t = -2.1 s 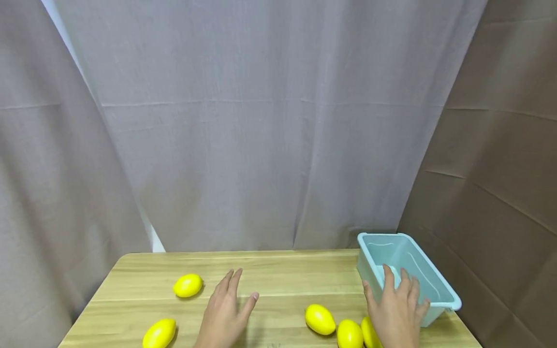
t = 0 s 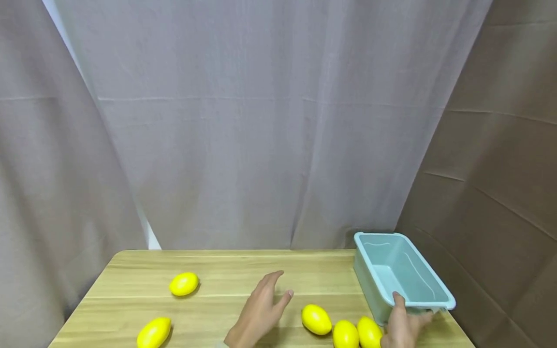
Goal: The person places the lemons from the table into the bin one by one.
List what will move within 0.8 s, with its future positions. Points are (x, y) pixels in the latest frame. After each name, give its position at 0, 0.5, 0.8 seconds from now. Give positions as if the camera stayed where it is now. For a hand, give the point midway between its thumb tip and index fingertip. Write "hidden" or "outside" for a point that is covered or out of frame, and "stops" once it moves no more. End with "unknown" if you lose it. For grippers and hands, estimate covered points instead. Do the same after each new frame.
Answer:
left hand: (297, 278) (317, 263) (325, 258)

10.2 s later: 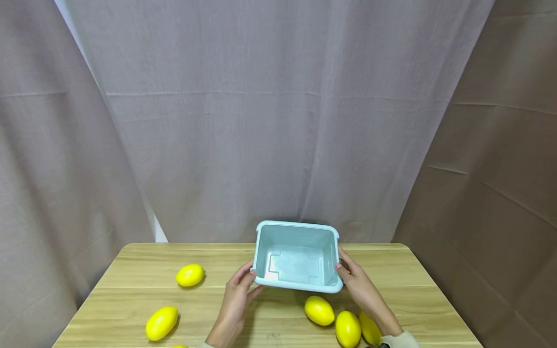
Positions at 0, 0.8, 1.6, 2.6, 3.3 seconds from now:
light blue plastic bin: (297, 256) (286, 257) (275, 259) (271, 261) (268, 263)
left hand: (264, 264) (252, 264) (241, 264) (238, 271) (239, 279)
right hand: (346, 253) (334, 254) (322, 255) (318, 256) (317, 257)

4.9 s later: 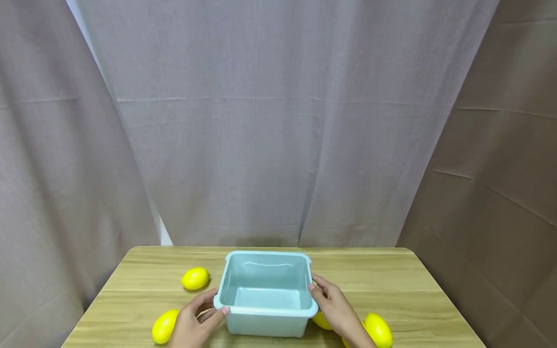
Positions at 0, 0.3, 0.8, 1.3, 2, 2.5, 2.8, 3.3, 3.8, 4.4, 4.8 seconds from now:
light blue plastic bin: (266, 293) (266, 302) (267, 307) stops
left hand: (234, 295) (229, 289) (228, 292) (227, 294) (228, 295) (227, 295) (228, 294) (229, 292) (229, 293) (225, 283) (212, 274)
right hand: (318, 277) (319, 285) (321, 293) (319, 297) (320, 284) (323, 275) (320, 270) (319, 272) stops

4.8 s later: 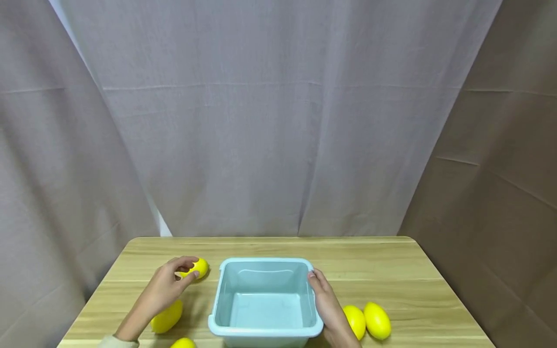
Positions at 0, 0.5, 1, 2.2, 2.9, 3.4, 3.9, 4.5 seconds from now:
yellow lemon: (194, 269) (194, 269) (195, 268) (192, 268) (189, 260) (185, 251) stops
left hand: (210, 266) (208, 265) (210, 266) (210, 270) (208, 258) (205, 248) stops

